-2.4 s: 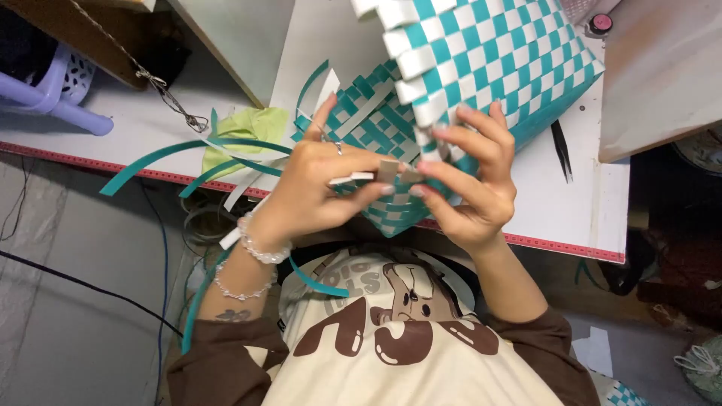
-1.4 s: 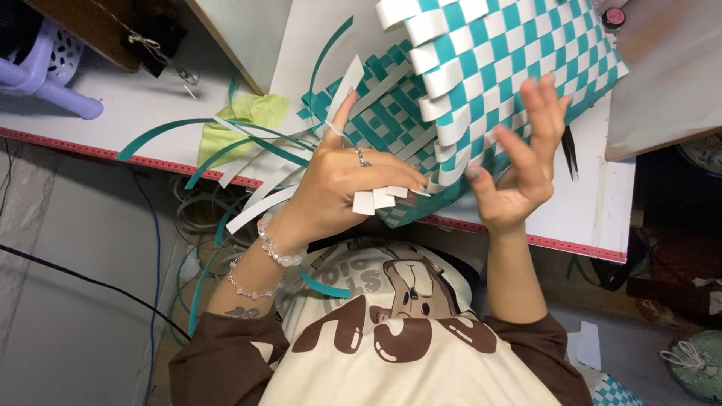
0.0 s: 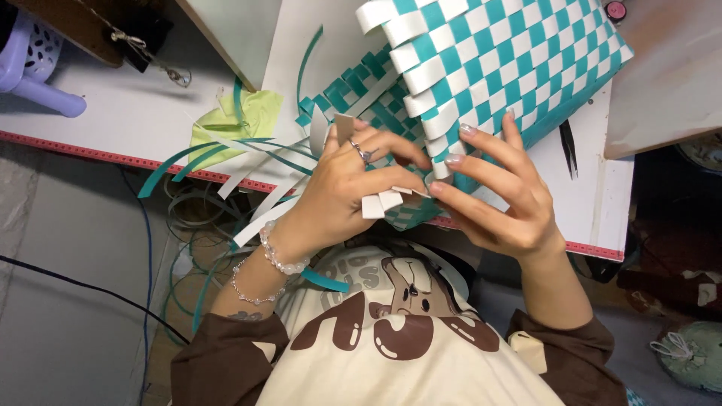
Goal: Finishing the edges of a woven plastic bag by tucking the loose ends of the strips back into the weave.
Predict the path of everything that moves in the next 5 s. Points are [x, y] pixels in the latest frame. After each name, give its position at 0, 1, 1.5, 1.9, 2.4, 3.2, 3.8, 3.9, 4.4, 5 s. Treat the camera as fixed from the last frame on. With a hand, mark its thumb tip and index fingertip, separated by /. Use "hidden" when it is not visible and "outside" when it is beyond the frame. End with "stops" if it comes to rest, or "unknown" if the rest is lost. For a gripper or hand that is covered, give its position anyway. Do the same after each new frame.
teal and white checkered woven bag: [479, 88] [462, 79] [461, 74] [468, 74] [474, 78] [446, 79] [480, 86] [481, 85] [486, 77] [473, 86]
left hand: [412, 186]/[421, 194] [451, 190]/[458, 187] [467, 179]/[482, 187] [474, 184]/[479, 175] [452, 197]/[462, 193] [444, 200]/[462, 195] [422, 170]/[428, 178] [411, 155]/[415, 165] [398, 175]/[439, 162] [438, 209]/[452, 201]
right hand: [442, 195]/[434, 182] [483, 200]/[497, 202] [506, 187]/[518, 195] [526, 214]/[551, 174] [467, 210]/[467, 187] [484, 179]/[486, 186] [503, 158]/[566, 92] [486, 167]/[567, 77] [484, 203]/[495, 152] [479, 216]/[488, 209]

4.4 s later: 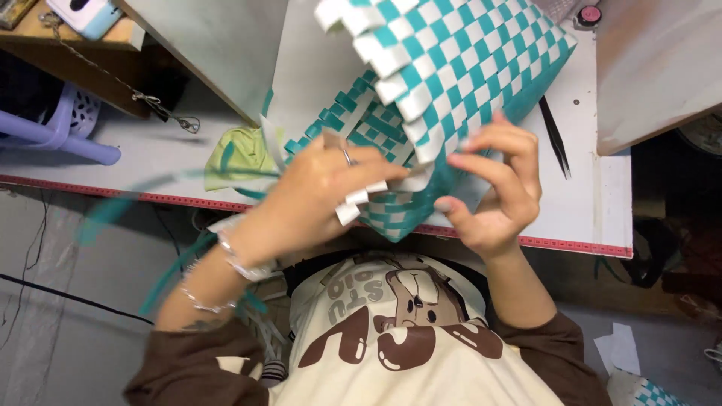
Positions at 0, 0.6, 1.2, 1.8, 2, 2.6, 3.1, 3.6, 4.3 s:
teal and white checkered woven bag: [434, 92] [428, 101] [419, 97] [428, 98] [428, 96] [420, 110] [420, 112] [425, 117] [407, 117]
left hand: [375, 187]/[406, 172] [413, 215]/[423, 206] [434, 216]/[436, 206] [416, 205]/[428, 206] [431, 195]/[423, 191] [461, 214]/[434, 199] [473, 229]/[447, 215] [488, 223]/[462, 218] [486, 254]/[453, 241]
right hand: [443, 203]/[453, 157] [449, 217]/[458, 210] [468, 201]/[469, 201] [468, 203]/[472, 194] [473, 186]/[468, 185] [505, 237]/[493, 224] [474, 257]/[502, 226] [468, 245]/[488, 241] [491, 258]/[479, 254]

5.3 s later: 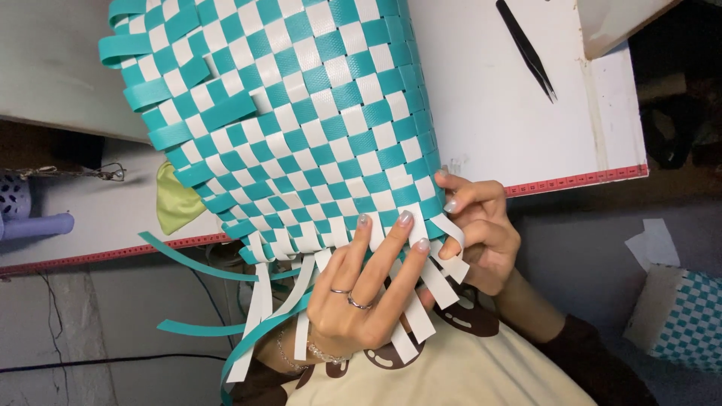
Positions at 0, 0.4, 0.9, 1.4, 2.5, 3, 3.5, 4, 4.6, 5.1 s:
teal and white checkered woven bag: [299, 122] [293, 121] [300, 116] [300, 114] [300, 110] [315, 112] [313, 113] [316, 114] [321, 113] [329, 113]
left hand: [430, 298]/[424, 242] [407, 247]/[414, 254] [406, 235]/[418, 244] [401, 243]/[417, 245] [428, 238]/[446, 223] [442, 238]/[450, 235] [443, 244]/[449, 230] [434, 237]/[425, 246] [432, 239]/[424, 251] [434, 240]/[427, 245]
right hand: [452, 262]/[447, 258] [452, 237]/[446, 233] [476, 211]/[466, 214] [464, 182]/[461, 180] [467, 233]/[451, 234] [456, 208]/[464, 233] [451, 197]/[481, 210] [455, 208]/[463, 195] [471, 224]/[462, 212] [468, 218]/[463, 213]

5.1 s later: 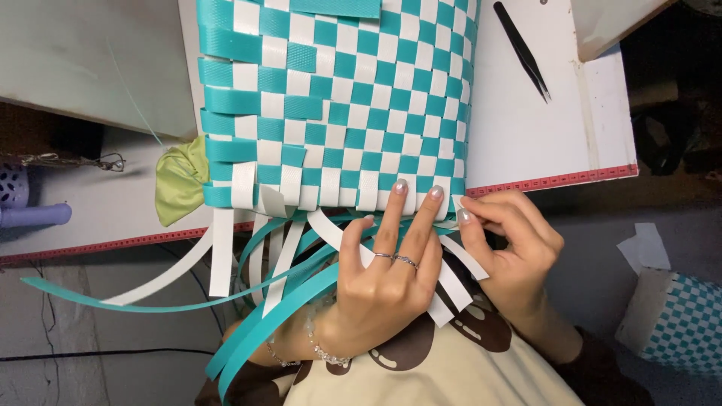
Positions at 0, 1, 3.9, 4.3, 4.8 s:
teal and white checkered woven bag: [336, 99] [292, 93] [291, 88] [299, 88] [302, 96]
left hand: [436, 224]/[428, 230] [384, 208]/[378, 219] [339, 196]/[323, 194] [347, 228]/[339, 198] [346, 201]/[336, 211]
right hand: [469, 205]/[464, 200] [407, 190]/[421, 126] outside outside [379, 3]/outside

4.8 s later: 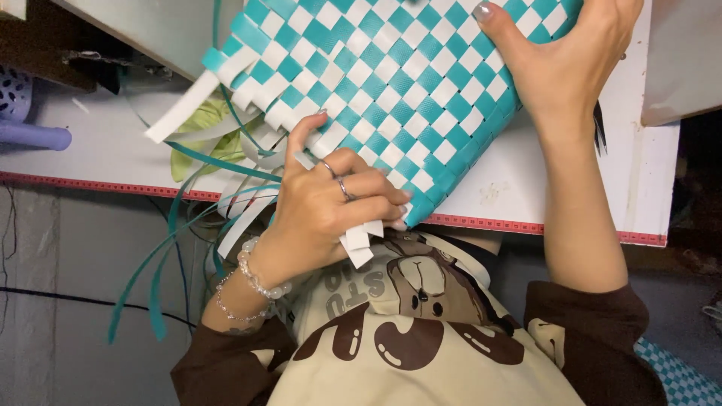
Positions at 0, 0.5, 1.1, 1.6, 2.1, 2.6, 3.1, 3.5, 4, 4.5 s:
teal and white checkered woven bag: [389, 81] [387, 83] [388, 70] [395, 80] [374, 78] [378, 70] [380, 65] [387, 72] [413, 81] [431, 79]
left hand: [415, 201]/[399, 209] [421, 211]/[420, 196] [423, 207]/[413, 200] [427, 202]/[422, 210] [460, 235]/[431, 191] [419, 187]/[407, 202] [412, 200]/[402, 203] [408, 246]/[424, 245] [403, 220]/[404, 192] [385, 215]/[394, 191]
right hand: [484, 7]/outside [494, 1]/outside [464, 167]/[463, 141] [449, 185]/[451, 187] [453, 172]/[465, 181] [462, 151]/[472, 157] [447, 140]/[480, 168] [417, 152]/[432, 189] [416, 202]/[431, 215] [438, 199]/[448, 215]

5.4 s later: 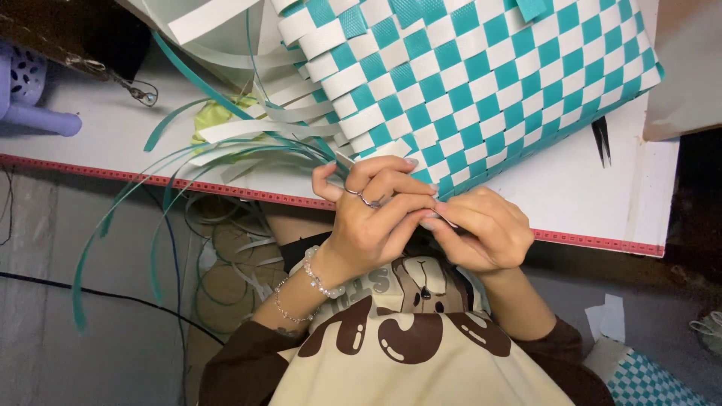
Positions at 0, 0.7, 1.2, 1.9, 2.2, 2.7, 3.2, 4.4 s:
teal and white checkered woven bag: [463, 81] [464, 84] [497, 85] [506, 105] stops
left hand: [434, 208]/[437, 204] [438, 220]/[440, 209] [448, 218]/[452, 201] [450, 219]/[423, 224] [440, 212]/[419, 226] [448, 210]/[414, 230] [439, 203]/[410, 229] [443, 194]/[408, 205]
right hand: [428, 213]/[435, 207] [457, 218]/[459, 219] [472, 213]/[475, 212] [495, 196]/[549, 154] [472, 208]/[474, 188] [458, 208]/[454, 216] [473, 200]/[472, 179] [575, 122]/[680, 70]

